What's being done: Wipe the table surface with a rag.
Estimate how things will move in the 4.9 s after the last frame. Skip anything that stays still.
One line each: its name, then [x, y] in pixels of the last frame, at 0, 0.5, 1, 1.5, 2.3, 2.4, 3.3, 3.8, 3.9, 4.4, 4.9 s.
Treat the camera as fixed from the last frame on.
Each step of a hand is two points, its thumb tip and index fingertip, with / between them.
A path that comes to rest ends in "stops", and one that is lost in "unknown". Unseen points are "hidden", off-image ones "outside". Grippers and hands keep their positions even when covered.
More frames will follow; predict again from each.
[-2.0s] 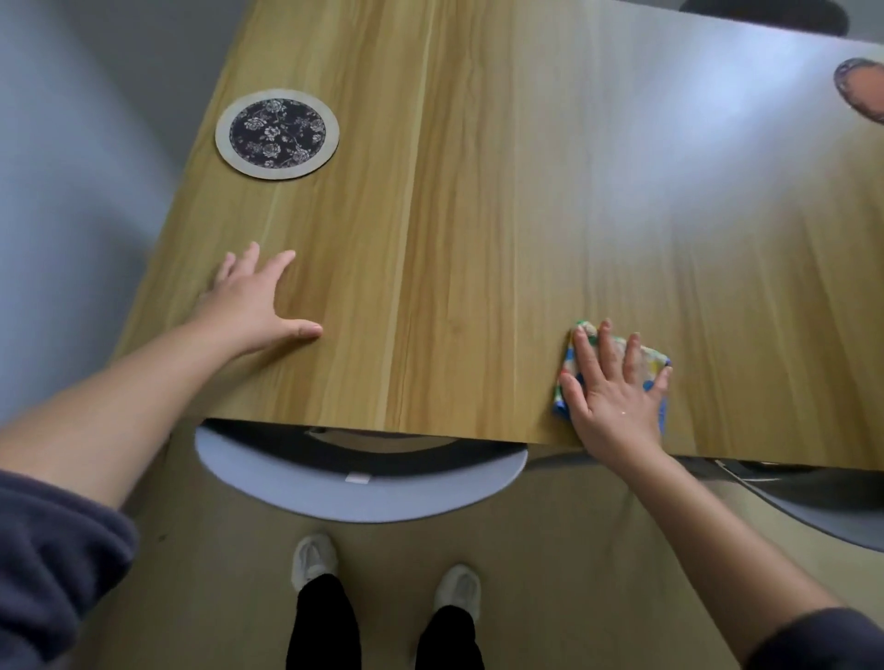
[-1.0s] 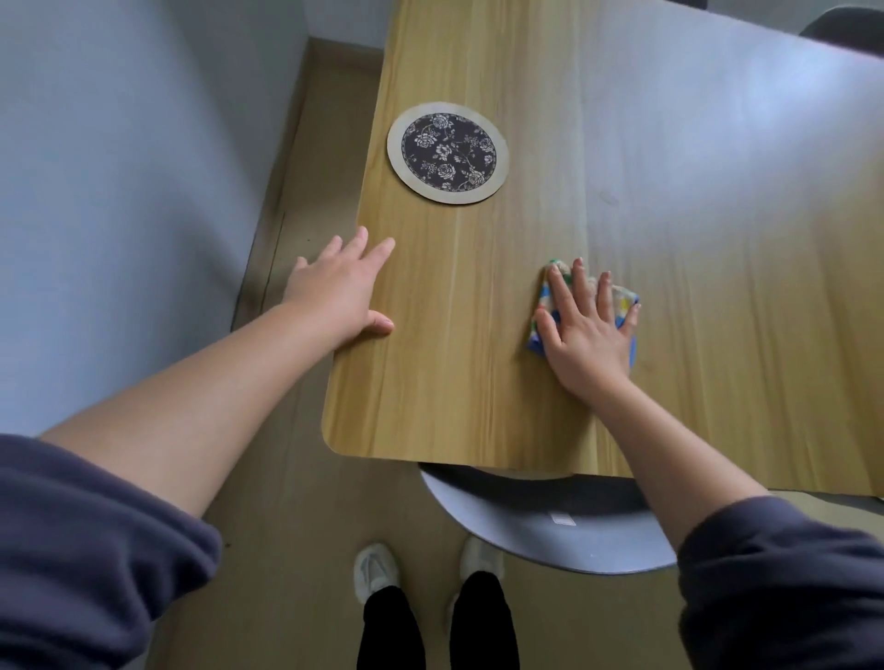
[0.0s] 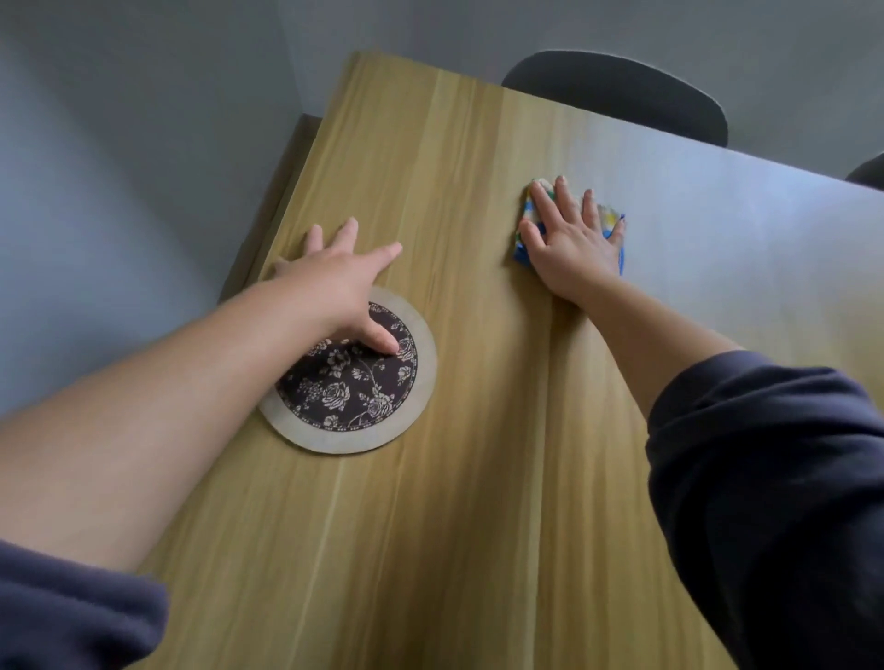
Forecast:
colorful polka-dot rag: [570, 232] [596, 150] [407, 84] [387, 178] [542, 255] [550, 252] [400, 257] [321, 328] [334, 358] [438, 338] [383, 352]
round dark floral placemat with beige rim: [347, 369] [347, 369] [347, 369] [347, 369] [356, 339] [400, 235] [414, 131] stops
left hand: [402, 352]/[398, 235] [401, 355]/[401, 236] [400, 355]/[399, 235] [400, 350]/[395, 239] [363, 268]/[361, 268] [357, 184]/[365, 179] [302, 364]/[294, 272] [253, 416]/[224, 334] [251, 416]/[220, 308] [246, 386]/[306, 268] [232, 376]/[307, 267]
right hand: [527, 221]/[534, 185] [565, 130]/[583, 113] [365, 75]/[368, 47] [352, 194]/[325, 159] [494, 255]/[488, 209] [506, 248]/[503, 203] [346, 245]/[355, 202] [264, 360]/[234, 310] [289, 396]/[250, 350] [383, 334]/[390, 277] [322, 338]/[344, 283]

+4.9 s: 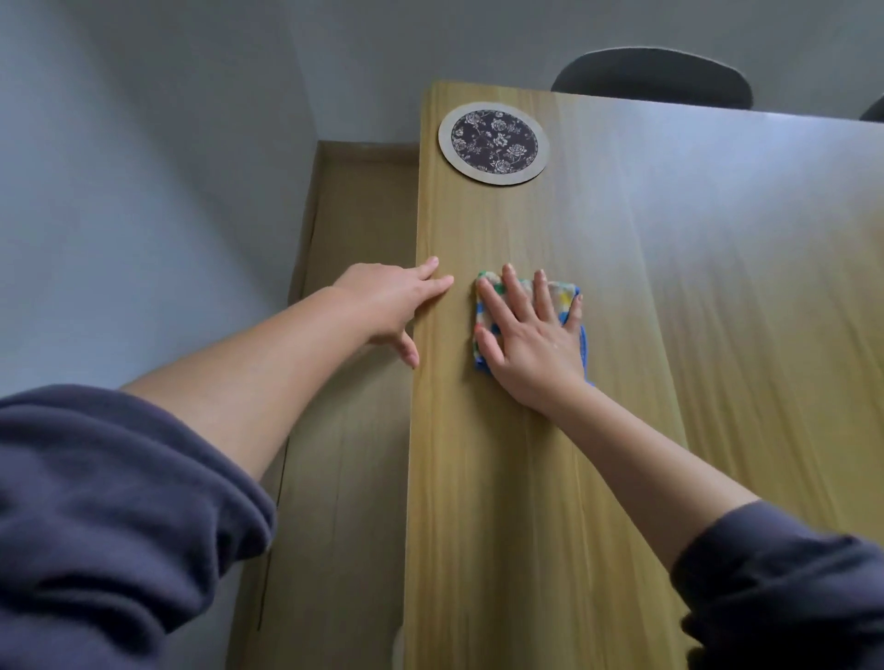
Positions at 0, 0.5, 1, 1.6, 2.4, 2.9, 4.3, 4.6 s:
colorful polka-dot rag: [529, 326] [520, 346] [618, 490] [580, 341] [503, 546] [635, 396] [642, 622] outside
left hand: [415, 365]/[451, 269] [406, 338]/[445, 274] [429, 417]/[451, 315] [431, 413]/[450, 315] [427, 442]/[427, 368] [419, 513]/[424, 398] [427, 522]/[427, 410] [428, 524]/[428, 413]
right hand: [479, 323]/[481, 277] [472, 351]/[465, 303] [560, 495]/[554, 430] [533, 333]/[544, 290] [459, 596]/[429, 525] [586, 390]/[587, 341] [581, 618]/[589, 542] [597, 658]/[635, 592]

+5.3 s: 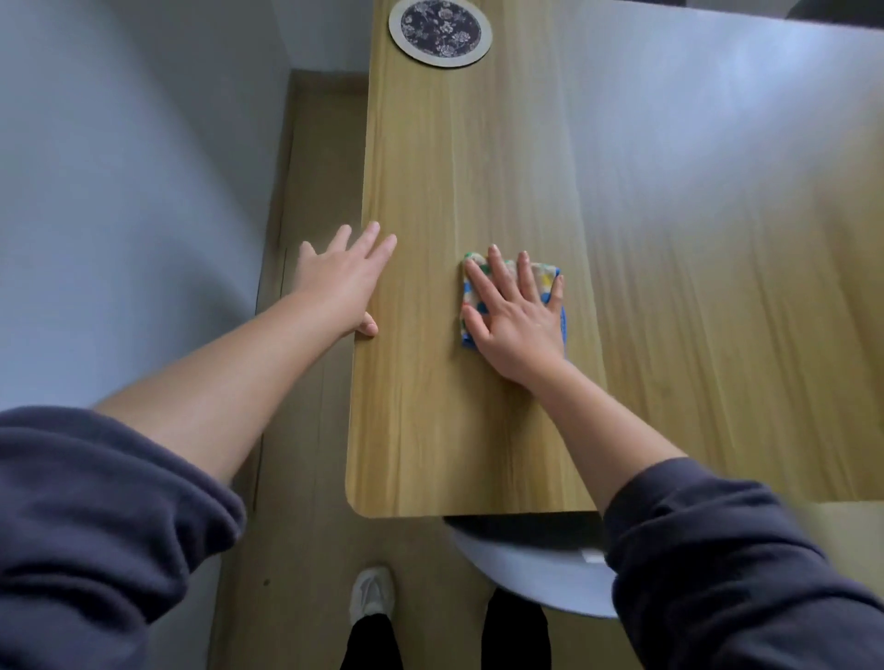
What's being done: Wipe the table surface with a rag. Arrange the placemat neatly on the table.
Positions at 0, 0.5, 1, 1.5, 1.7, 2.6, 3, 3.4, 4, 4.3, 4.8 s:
colorful polka-dot rag: [512, 304] [659, 229] [688, 356] [483, 435] [424, 451] [395, 433] stops
round dark floral placemat with beige rim: [439, 29] [439, 29] [439, 29] [439, 29] [439, 29] [439, 29] [439, 29] [439, 29] [444, 32] [443, 13] [596, 89]
left hand: [372, 333]/[387, 233] [514, 352]/[510, 267] [540, 407]/[507, 320] [407, 512]/[368, 413] [367, 522]/[331, 431] [369, 506]/[343, 460] [680, 425]/[635, 360] [619, 247]/[569, 193] [421, 15]/[375, 20] [430, 34]/[434, 29] [571, 91]/[573, 84]
right hand: [467, 303]/[470, 261] [629, 228]/[627, 196] [656, 350]/[661, 305] [439, 449]/[438, 391] [375, 465]/[376, 404] [452, 456]/[440, 387] [795, 372]/[797, 287] [718, 217]/[712, 149] [511, 23]/outside [501, 28]/[499, 17] [646, 84]/[647, 87]

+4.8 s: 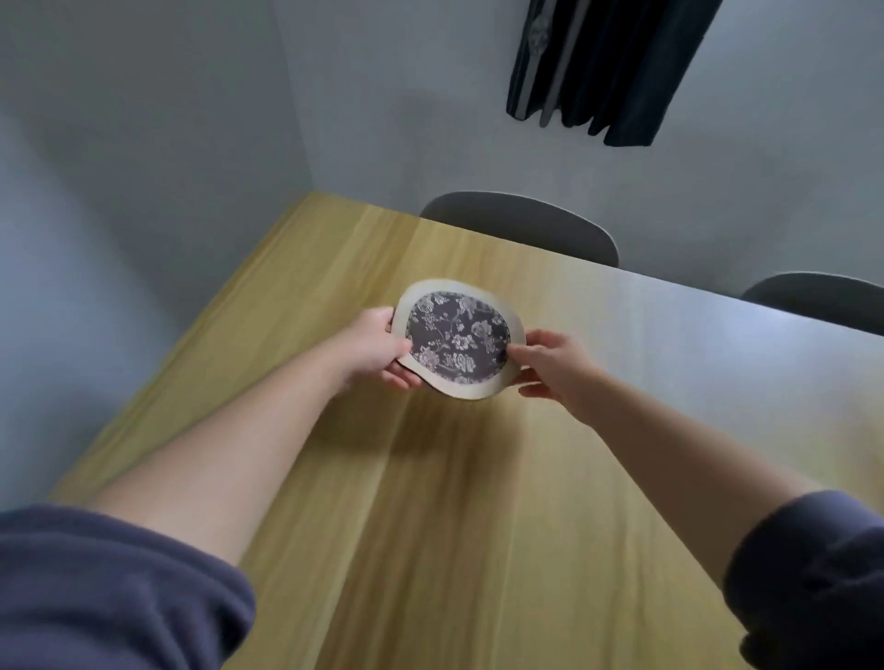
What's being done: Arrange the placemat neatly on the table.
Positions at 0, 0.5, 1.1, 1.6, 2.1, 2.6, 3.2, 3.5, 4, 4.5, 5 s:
round dark floral placemat with beige rim: [459, 338] [585, 470] [582, 477] [582, 477] [582, 477] [582, 477] [581, 473] [582, 474] [587, 470] [613, 480] [607, 470]
round orange placemat with dark patterned rim: outside outside outside outside outside [882, 512] [724, 511] [729, 508] [752, 516] stops
left hand: [402, 343]/[411, 335] [526, 477]/[522, 452] [821, 520]/[800, 483] outside outside [846, 494]/[849, 498] [669, 534]/[615, 444] [643, 485]/[595, 421] [645, 491]/[619, 434] [675, 540]/[653, 458] [657, 530]/[653, 455]
right hand: [506, 351]/[506, 353] [657, 524]/[643, 494] outside outside outside outside [808, 525]/[801, 513] [813, 518]/[819, 486] [686, 509]/[684, 451] [686, 519]/[697, 454] [688, 516]/[697, 451]

